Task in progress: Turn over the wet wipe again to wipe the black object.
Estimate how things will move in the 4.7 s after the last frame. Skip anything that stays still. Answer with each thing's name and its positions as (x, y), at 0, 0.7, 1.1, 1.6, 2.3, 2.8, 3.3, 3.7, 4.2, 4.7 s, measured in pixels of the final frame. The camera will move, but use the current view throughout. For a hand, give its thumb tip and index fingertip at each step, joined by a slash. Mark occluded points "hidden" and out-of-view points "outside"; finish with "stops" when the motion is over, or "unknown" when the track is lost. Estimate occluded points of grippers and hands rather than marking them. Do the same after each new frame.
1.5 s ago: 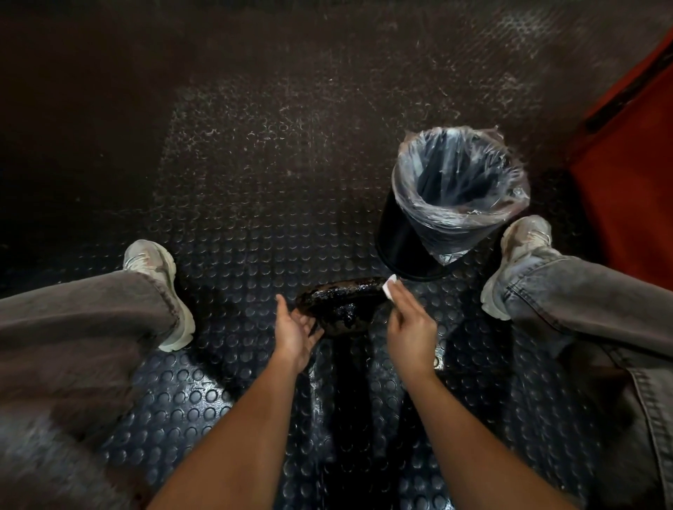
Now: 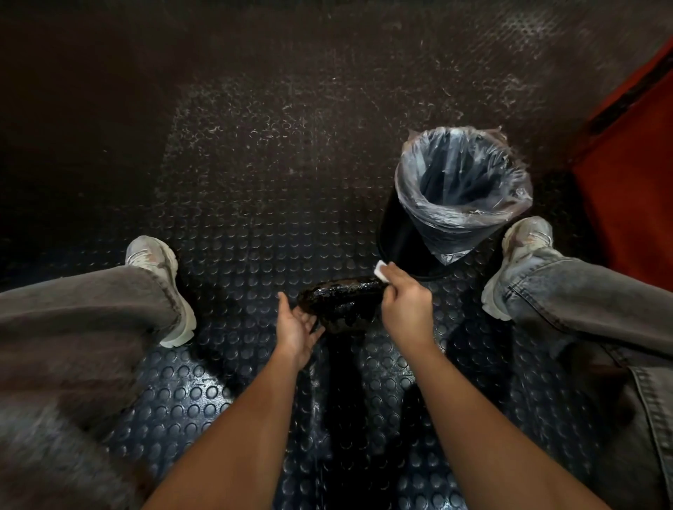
white wet wipe: (381, 270) (368, 280) (386, 273) (387, 270) (372, 278) (377, 273) (387, 269) (397, 288) (393, 287) (379, 281)
right hand: (395, 289)/(383, 268) (382, 299)/(370, 277) (396, 290)/(387, 268) (397, 289)/(388, 270) (384, 296)/(373, 274) (388, 288)/(377, 269) (400, 282)/(389, 264) (404, 299)/(401, 279) (399, 303)/(395, 281) (386, 307)/(378, 282)

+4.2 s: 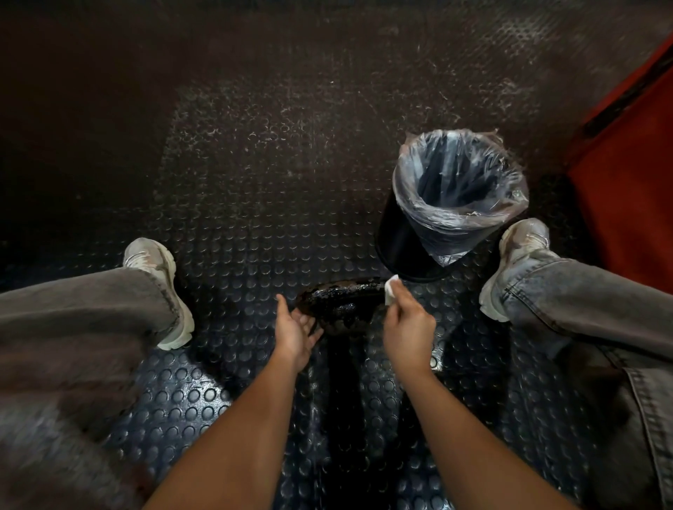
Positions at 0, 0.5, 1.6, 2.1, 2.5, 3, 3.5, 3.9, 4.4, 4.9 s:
white wet wipe: (391, 288) (377, 282) (364, 285) (359, 283) (375, 273) (387, 275) (392, 285) (384, 285) (377, 283) (365, 286)
right hand: (397, 305)/(393, 283) (385, 308)/(377, 283) (376, 310)/(363, 289) (371, 307)/(359, 289) (388, 287)/(378, 272) (400, 287)/(391, 272) (403, 289)/(395, 277) (394, 309)/(384, 288) (388, 308)/(376, 287) (378, 311)/(364, 295)

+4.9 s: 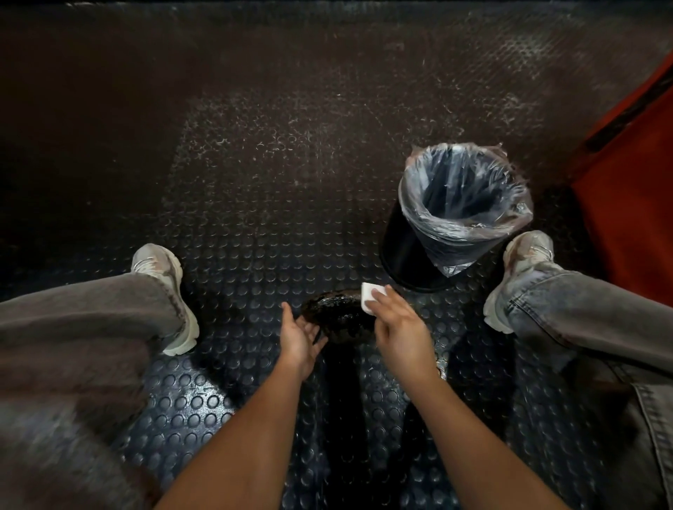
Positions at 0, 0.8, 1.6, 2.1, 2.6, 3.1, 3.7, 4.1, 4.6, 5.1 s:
white wet wipe: (370, 295) (396, 290) (360, 288) (372, 283) (375, 282) (382, 280) (372, 282) (398, 297) (398, 299) (390, 296)
right hand: (383, 320)/(369, 305) (408, 304)/(398, 289) (372, 313)/(358, 297) (382, 305)/(368, 288) (386, 296)/(376, 281) (395, 288)/(386, 277) (385, 291)/(372, 279) (410, 306)/(401, 291) (410, 314)/(401, 295) (399, 317)/(390, 298)

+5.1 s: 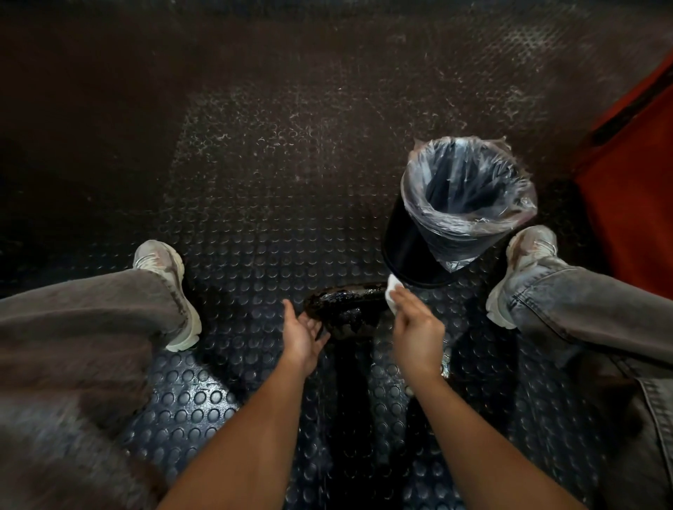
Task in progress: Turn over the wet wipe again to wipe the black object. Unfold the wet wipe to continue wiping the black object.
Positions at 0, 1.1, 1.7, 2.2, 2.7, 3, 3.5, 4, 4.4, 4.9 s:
white wet wipe: (392, 291) (371, 285) (379, 226) (368, 188) (361, 190) (357, 185) (359, 194) (373, 188) (373, 182) (366, 198)
left hand: (287, 301)/(321, 304) (288, 298)/(323, 301) (330, 218)/(328, 203) (388, 196)/(358, 146) (343, 177)/(345, 177) (346, 190)/(343, 153) (348, 210)/(347, 153) (361, 205)/(351, 152) (363, 208)/(363, 175) (355, 201)/(347, 194)
right hand: (402, 312)/(392, 293) (381, 312)/(370, 297) (395, 221)/(394, 193) (367, 175)/(381, 144) (375, 196)/(371, 177) (375, 212)/(372, 181) (389, 185)/(384, 187) (407, 151)/(399, 165) (384, 184)/(388, 162) (380, 197)/(380, 191)

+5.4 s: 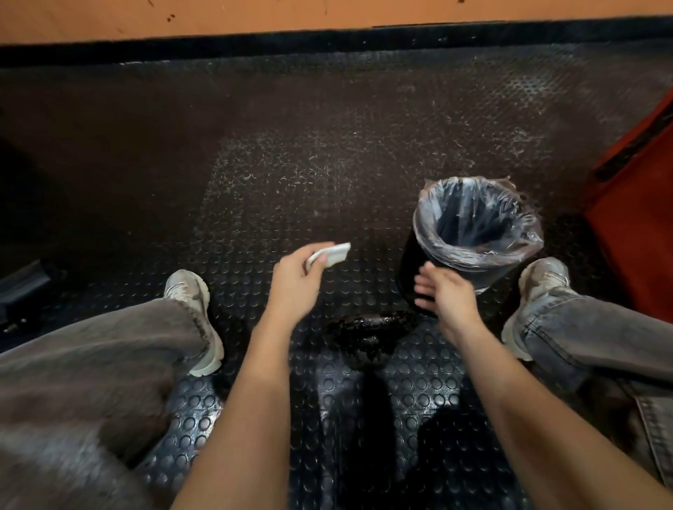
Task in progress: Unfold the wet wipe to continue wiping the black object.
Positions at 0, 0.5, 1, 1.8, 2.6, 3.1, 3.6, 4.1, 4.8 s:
white wet wipe: (330, 256) (329, 352) (330, 353) (319, 324) (330, 352) (320, 336) (318, 328) (318, 322) (321, 334)
left hand: (322, 255)/(333, 244) (321, 351)/(328, 347) (321, 355)/(328, 353) (311, 338)/(323, 327) (323, 361)/(328, 355) (316, 349)/(319, 340) (314, 341)/(318, 332) (311, 336)/(320, 330) (323, 346)/(320, 334)
right hand: (424, 265)/(416, 273) (431, 306)/(405, 317) (430, 308)/(403, 316) stops

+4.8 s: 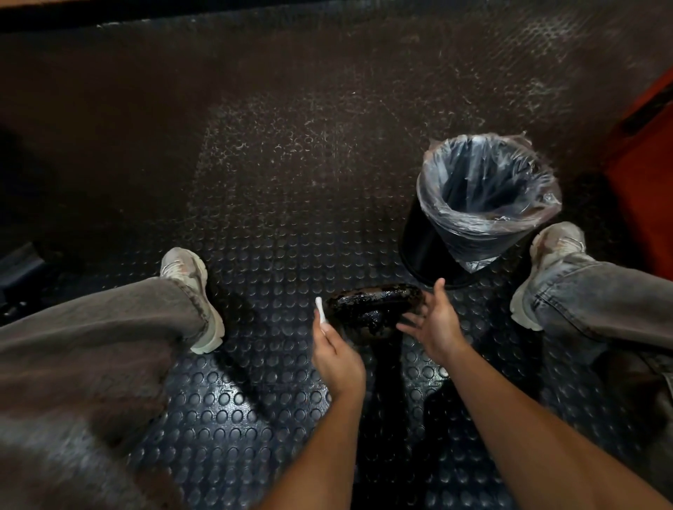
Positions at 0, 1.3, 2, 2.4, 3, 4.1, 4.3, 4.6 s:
white wet wipe: (321, 310) (334, 329) (321, 293) (328, 324) (327, 318) (334, 328) (323, 297) (333, 329)
left hand: (322, 323)/(319, 310) (322, 331)/(333, 331) (310, 305)/(319, 299) (318, 327)/(325, 325) (314, 321)/(326, 320) (321, 329)/(331, 327) (312, 308)/(325, 298) (323, 334)/(329, 330)

